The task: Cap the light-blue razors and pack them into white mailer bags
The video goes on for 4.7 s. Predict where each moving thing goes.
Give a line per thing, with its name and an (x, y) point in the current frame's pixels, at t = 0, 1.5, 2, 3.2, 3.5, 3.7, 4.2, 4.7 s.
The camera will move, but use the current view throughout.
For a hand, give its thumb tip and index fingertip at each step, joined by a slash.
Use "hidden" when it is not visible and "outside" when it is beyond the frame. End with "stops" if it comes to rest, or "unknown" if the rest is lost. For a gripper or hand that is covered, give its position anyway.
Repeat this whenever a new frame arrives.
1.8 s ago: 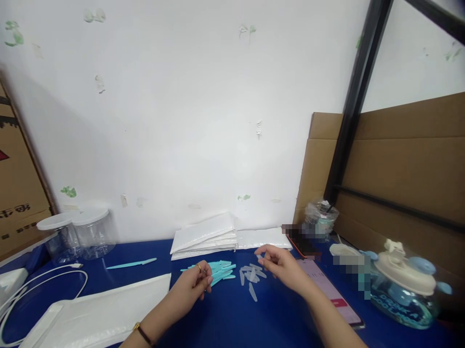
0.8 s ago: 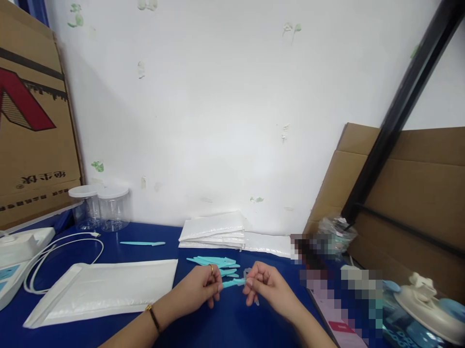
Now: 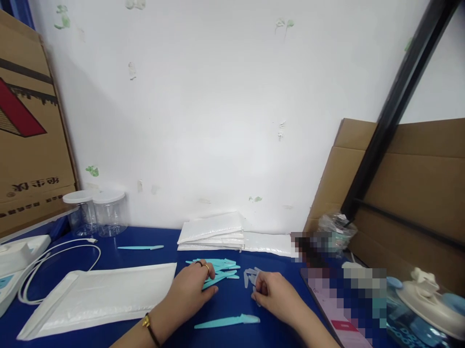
light-blue razor: (220, 277) (229, 307) (221, 311) stops
light-blue razor: hidden hidden (222, 278) (227, 275) (228, 279) (230, 287) (224, 304) (224, 304)
clear razor cap: hidden hidden hidden (250, 270) (244, 277) (242, 284) hidden hidden
left hand: (214, 291)/(213, 282) (219, 315)/(215, 307) (206, 281)/(205, 283) (211, 278)/(211, 281) (213, 281)/(214, 284) (217, 292)/(216, 293) (211, 280)/(219, 278) (213, 272)/(218, 265)
right hand: (258, 294)/(259, 294) (246, 297)/(247, 300) (252, 281)/(246, 282) (252, 267)/(254, 272) (247, 274)/(248, 279) (247, 281)/(248, 286) (270, 312)/(267, 308) (260, 285)/(261, 285)

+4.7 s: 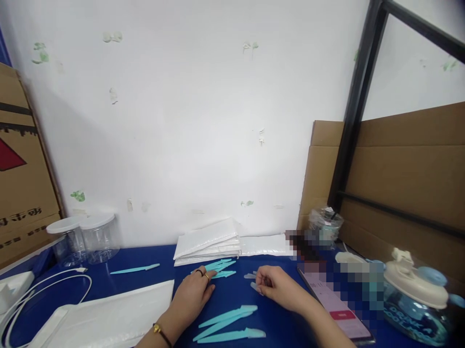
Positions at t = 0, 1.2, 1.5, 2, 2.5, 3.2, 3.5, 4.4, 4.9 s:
light-blue razor: (220, 275) (220, 282) (224, 286) (228, 307) stops
light-blue razor: hidden hidden hidden (222, 281) (222, 286) (227, 296) (221, 301) stops
clear razor cap: hidden (246, 276) (240, 282) (250, 304) stops
left hand: (212, 284)/(217, 276) (221, 283)/(220, 291) (224, 289)/(222, 297) (223, 302)/(223, 295) (212, 285)/(212, 293) (217, 292)/(219, 298) (201, 275)/(205, 267) (203, 267)/(204, 273) (209, 273)/(210, 280)
right hand: (259, 289)/(260, 289) (248, 274)/(249, 277) (242, 283)/(243, 286) (262, 279)/(261, 280) (254, 287)/(252, 290) (242, 290)/(243, 295) (258, 272)/(253, 272) (249, 269)/(244, 272) (246, 277)/(240, 280)

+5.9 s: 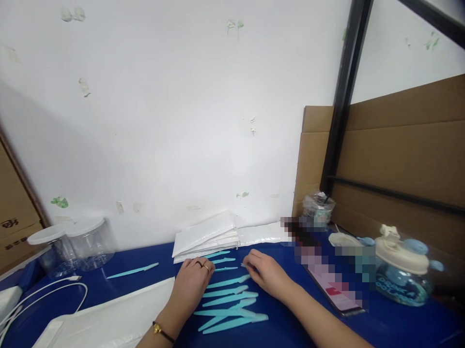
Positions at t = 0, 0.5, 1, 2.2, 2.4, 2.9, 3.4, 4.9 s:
light-blue razor: (223, 270) (227, 273) (226, 281) hidden hidden hidden hidden hidden
light-blue razor: hidden hidden (220, 262) (224, 268) (227, 274) (227, 271) (227, 271) hidden
light-blue razor: hidden hidden hidden (212, 256) (212, 256) (210, 261) (220, 267) (230, 270)
clear razor cap: hidden hidden hidden hidden hidden (256, 275) (249, 260) (244, 268)
left hand: (212, 267)/(213, 272) (217, 270)/(218, 274) (206, 270)/(212, 262) (208, 271)/(210, 273) (212, 273)/(214, 276) (202, 270)/(208, 269) (204, 272)/(212, 272) (227, 307)/(224, 268)
right hand: (251, 266)/(245, 268) (243, 271)/(237, 274) (265, 255)/(260, 258) (248, 265)/(243, 266) (247, 268)/(241, 269) (263, 276)/(263, 276) (256, 260)/(252, 262) (248, 278)/(245, 268)

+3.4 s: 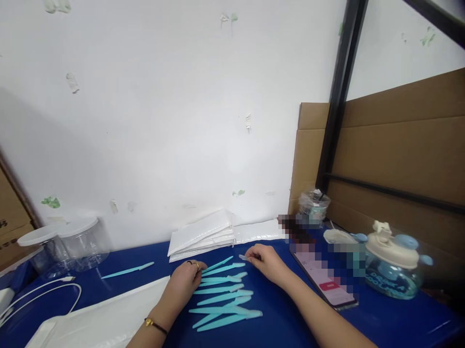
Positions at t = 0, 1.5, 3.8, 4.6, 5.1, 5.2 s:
light-blue razor: (216, 265) (225, 268) hidden hidden hidden hidden
bunch of light-blue razors: hidden (226, 296) (281, 307) (296, 304) (229, 290) (222, 282)
white bubble mailer bag: (102, 316) (102, 316) outside (159, 258) (210, 282) (212, 282)
left hand: (200, 270)/(207, 270) (222, 305)/(220, 266) outside/(157, 312) (117, 261)/(134, 254) (193, 279)/(203, 270) (197, 279)/(206, 270)
right hand: (251, 258)/(247, 260) (243, 276)/(240, 266) (258, 297)/(258, 295) (266, 297)/(261, 319) (193, 294)/(189, 293) (187, 290)/(181, 269)

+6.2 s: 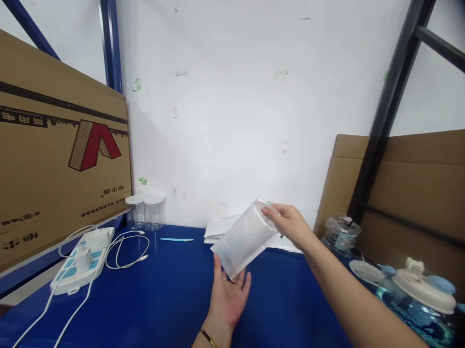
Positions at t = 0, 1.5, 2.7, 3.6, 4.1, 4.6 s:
white bubble mailer bag: hidden hidden hidden (231, 265) (237, 254) (230, 242)
bunch of light-blue razors: hidden hidden hidden hidden (276, 267) (260, 274)
left hand: (221, 255)/(231, 258) (193, 236)/(186, 228) (191, 236)/(184, 223) (221, 274)/(237, 252) (232, 263)/(244, 247) (233, 256)/(240, 238)

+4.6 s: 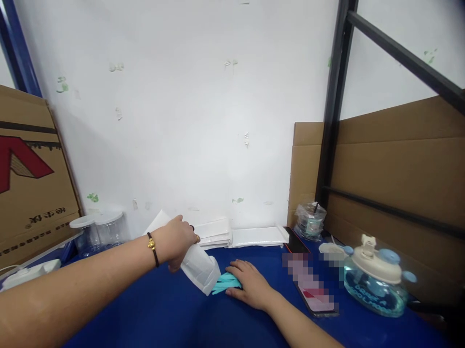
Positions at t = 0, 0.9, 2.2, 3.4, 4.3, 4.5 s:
white bubble mailer bag: (187, 256) hidden (122, 284) stops
bunch of light-blue razors: (227, 283) (210, 287) stops
right hand: (228, 295)/(226, 270) (223, 299)/(223, 272) (237, 247)/(237, 243) (228, 270)/(231, 270) (230, 272)/(233, 271) (240, 256)/(243, 256)

